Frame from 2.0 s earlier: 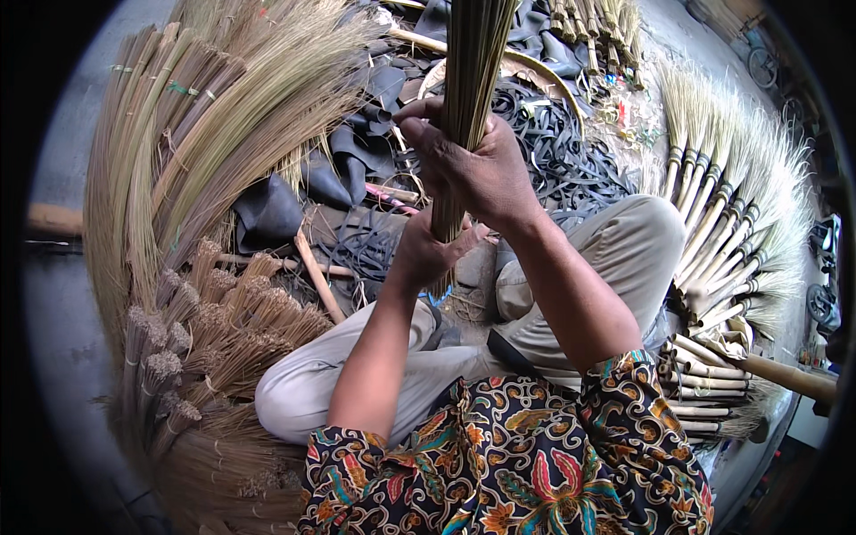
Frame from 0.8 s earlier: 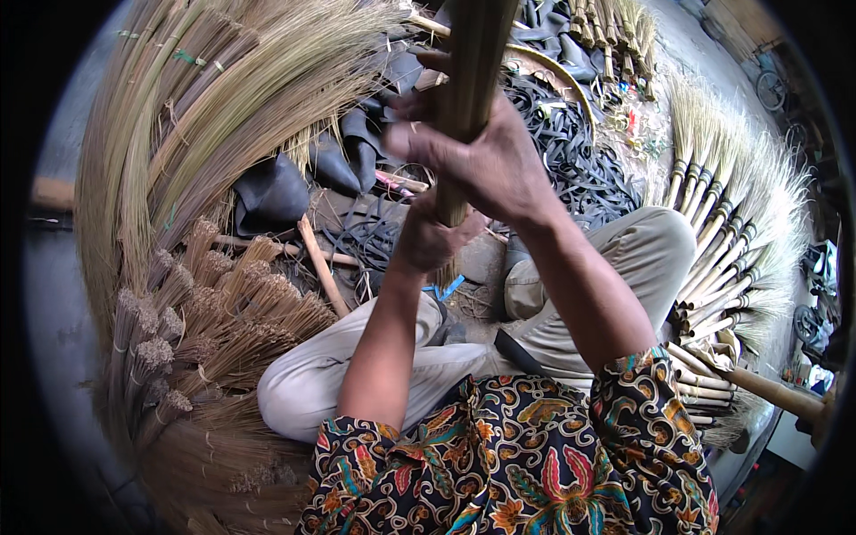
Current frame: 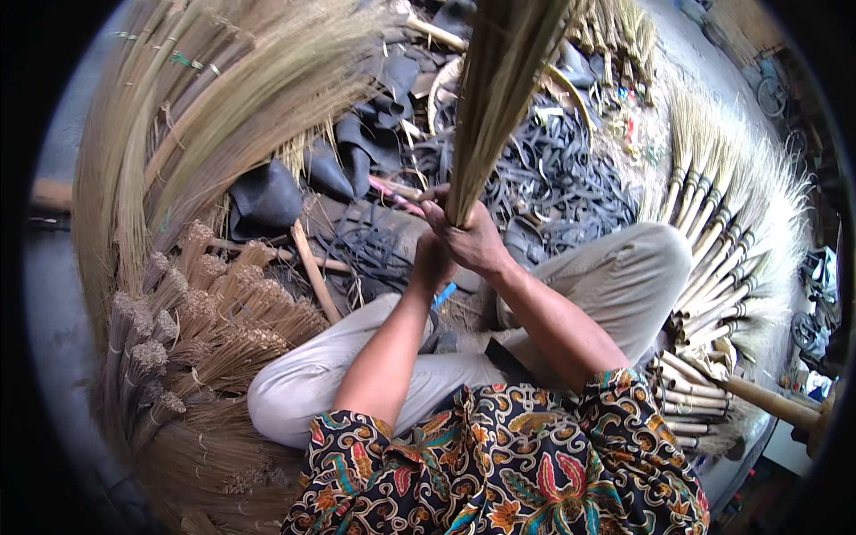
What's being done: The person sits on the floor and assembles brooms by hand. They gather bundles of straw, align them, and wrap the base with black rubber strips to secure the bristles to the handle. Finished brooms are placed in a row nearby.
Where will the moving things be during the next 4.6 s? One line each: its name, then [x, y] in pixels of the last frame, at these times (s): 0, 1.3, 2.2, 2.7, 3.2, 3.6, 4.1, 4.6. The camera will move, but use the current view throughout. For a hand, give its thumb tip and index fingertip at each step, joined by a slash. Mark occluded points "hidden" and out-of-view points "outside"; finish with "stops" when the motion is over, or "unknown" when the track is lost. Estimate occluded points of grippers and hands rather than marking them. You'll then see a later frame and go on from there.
green straw bundle: [488, 107] [338, 144] [360, 106] [417, 116] [413, 111] [455, 128] [466, 122] [439, 114]
black rubber strip: hidden hidden [402, 283] [346, 233] [352, 219] [393, 253] [391, 232] [367, 230]
left hand: [464, 234]/[463, 223] [337, 228]/[324, 214] [328, 225]/[315, 220] [350, 239]/[337, 230] [353, 241]/[328, 218] [410, 283]/[400, 258] [388, 254]/[384, 239] [375, 239]/[353, 223]
right hand: [425, 200]/[423, 195] [413, 243]/[419, 243] [421, 288]/[403, 280] [358, 243]/[369, 256] [366, 230]/[363, 258] [414, 242]/[420, 237] [390, 218]/[407, 213] [379, 237]/[374, 246]

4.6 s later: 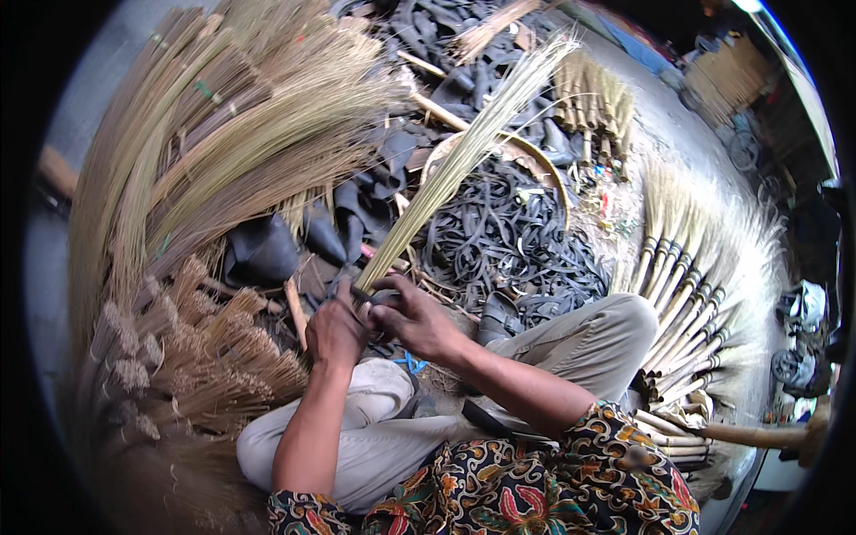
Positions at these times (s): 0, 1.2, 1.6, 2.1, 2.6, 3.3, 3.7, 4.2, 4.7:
green straw bundle: [435, 194] [456, 201] [420, 200] [450, 197] [424, 206] [461, 206] [464, 180] [373, 160] [349, 166]
black rubber strip: [362, 294] [364, 287] [363, 298] [387, 299] [365, 288] [386, 300] [379, 289] [370, 262] [347, 264]
left hand: [368, 303]/[348, 286] [368, 311]/[368, 297] [361, 316]/[341, 297] [398, 326]/[387, 309] [377, 296]/[352, 286] [401, 312]/[391, 292] [391, 301]/[383, 284] [377, 265]/[377, 259] [356, 265]/[361, 266]
right hand: [376, 301]/[370, 309] [359, 284]/[366, 301] [394, 322]/[392, 328] [396, 299]/[385, 303] [400, 313]/[411, 329] [419, 310]/[414, 286] [391, 289]/[379, 271] [390, 274]/[392, 272] [367, 279]/[371, 262]

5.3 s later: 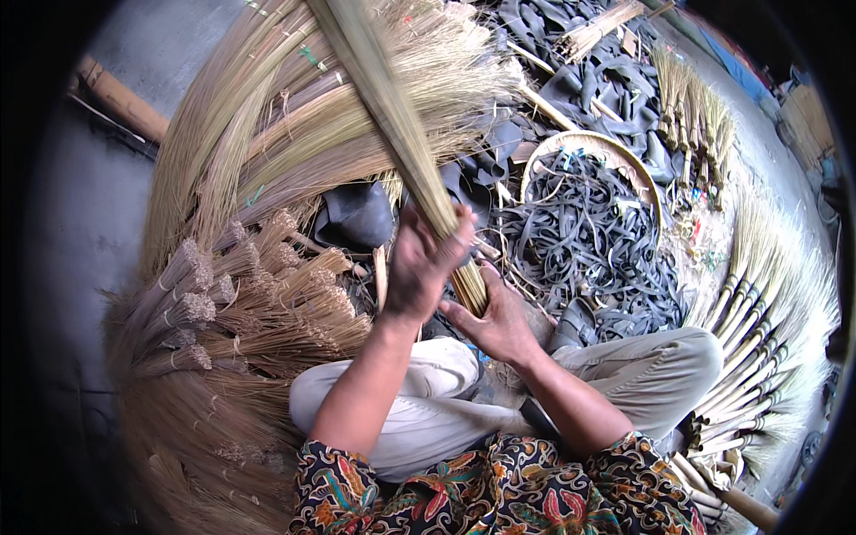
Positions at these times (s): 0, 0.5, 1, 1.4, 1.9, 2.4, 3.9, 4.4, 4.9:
green straw bundle: [401, 140] [396, 129] [419, 180] [580, 101] hidden hidden hidden hidden hidden
black rubber strip: [460, 261] [506, 284] [546, 246] [563, 230] hidden hidden hidden hidden hidden
loose sheaf of pale green straw: hidden hidden hidden [721, 315] [721, 315] [628, 408] [625, 405] [640, 389] [640, 389]
left hand: [459, 220]/[450, 206] [476, 188]/[474, 215] [509, 265]/[501, 274] [507, 213]/[493, 193] [342, 238]/[338, 246] [334, 230]/[326, 238] [346, 239]/[336, 245] [343, 240]/[336, 250] [303, 236]/[299, 235]
right hand: [442, 309]/[457, 284] [514, 310]/[512, 276] [535, 284]/[541, 269] [541, 254]/[547, 253] [759, 265]/[754, 266] [618, 446]/[619, 462] [601, 436]/[604, 437] [603, 435]/[612, 446] [642, 363]/[658, 367]

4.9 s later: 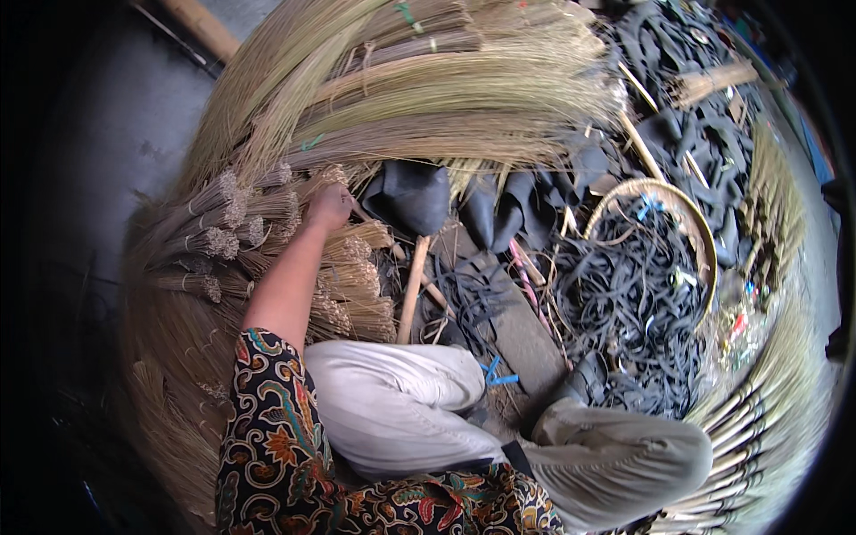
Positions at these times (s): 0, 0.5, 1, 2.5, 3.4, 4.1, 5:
brown straw bundle: [415, 144] [394, 141] [283, 51] [672, 292] [592, 294] [577, 299] [589, 266]
thin brown straw bundle: hidden hidden hidden hidden [611, 309] [602, 320] [815, 420]
left hand: [351, 200]/[347, 197] [356, 158]/[359, 142] [276, 78]/[266, 54] [506, 338]/[517, 301] [546, 373]/[545, 368] [544, 356]/[541, 354] [548, 331]/[531, 331]
right hand: [633, 438]/[646, 446] [671, 423]/[682, 432] [701, 423]/[710, 427] [725, 278]/[718, 268] [543, 336]/[541, 341] [555, 345]/[548, 345] [799, 417]/[789, 424]

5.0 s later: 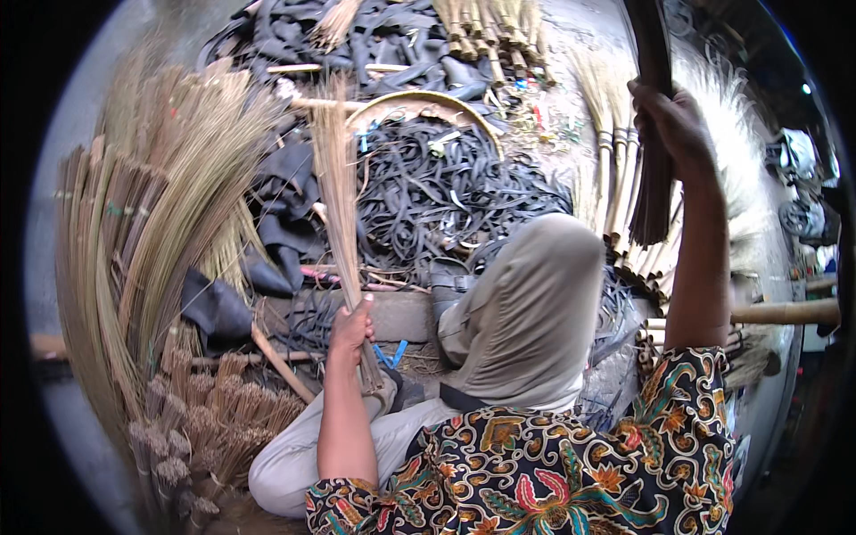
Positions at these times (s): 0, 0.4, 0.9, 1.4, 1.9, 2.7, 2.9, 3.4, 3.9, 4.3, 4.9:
brown straw bundle: [342, 227] [292, 181] [297, 201] [301, 196] [305, 192] [293, 174] [323, 187] [167, 195] [167, 221] [182, 231] [224, 183]
thin brown straw bundle: [653, 74] [519, 211] [512, 189] stops
handful of green-tan straw: hidden hidden [580, 294] [578, 293] [591, 291] [701, 227] [748, 179] [238, 220] [237, 171] [278, 133] [381, 25]
left hand: [371, 296]/[366, 308] [332, 285]/[325, 300] [328, 295]/[321, 314] [333, 296]/[325, 313] [336, 293]/[328, 312] [351, 290]/[344, 295] [384, 292]/[380, 292] [243, 243]/[239, 187] [248, 263]/[269, 255] [277, 282]/[293, 272] [306, 281]/[316, 282]
right hand: [615, 90]/[618, 106] [514, 281]/[522, 286] [571, 325]/[589, 329] [566, 339]/[574, 340] [584, 330]/[588, 336] [662, 276]/[654, 293] [711, 220]/[687, 227] [341, 348]/[327, 329] [295, 313]/[301, 284] [260, 247]/[277, 261] [331, 157]/[342, 200]

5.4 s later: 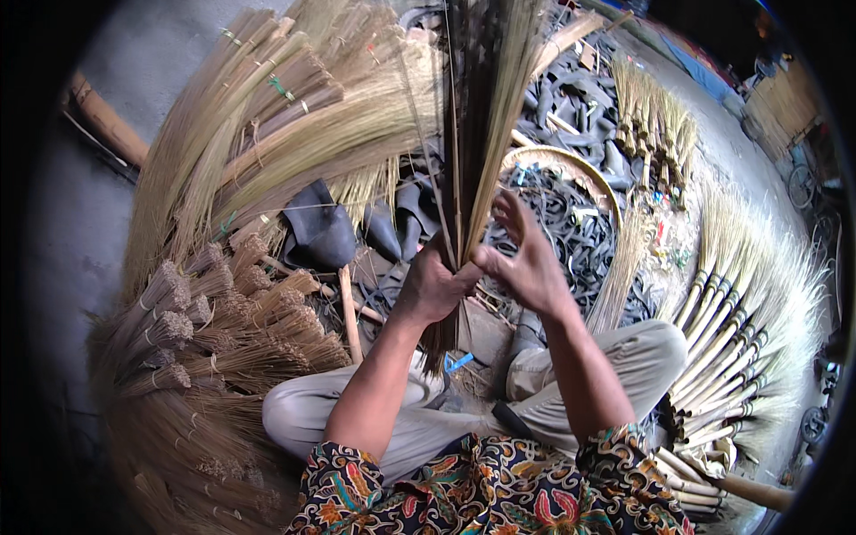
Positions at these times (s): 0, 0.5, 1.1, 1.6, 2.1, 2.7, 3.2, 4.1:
brown straw bundle: [471, 140] [525, 193] [495, 200] [486, 217] [526, 189] [527, 191] [533, 187] [467, 169]
handful of green-tan straw: [498, 140] [536, 194] [501, 200] [493, 218] [529, 190] [532, 193] [536, 187] [471, 169]
left hand: [490, 263]/[484, 247] [504, 299]/[499, 277] [487, 294]/[486, 281] [480, 307]/[480, 294] [507, 321]/[504, 306] [514, 331]/[507, 328] [487, 321]/[478, 302] [467, 301]/[463, 288]
right hand: [469, 255]/[496, 194] [473, 227]/[474, 206] [455, 260]/[457, 243] [449, 289]/[453, 266] [478, 254]/[478, 260] [488, 249]/[484, 257] [475, 236]/[477, 249] [464, 281]/[470, 285]

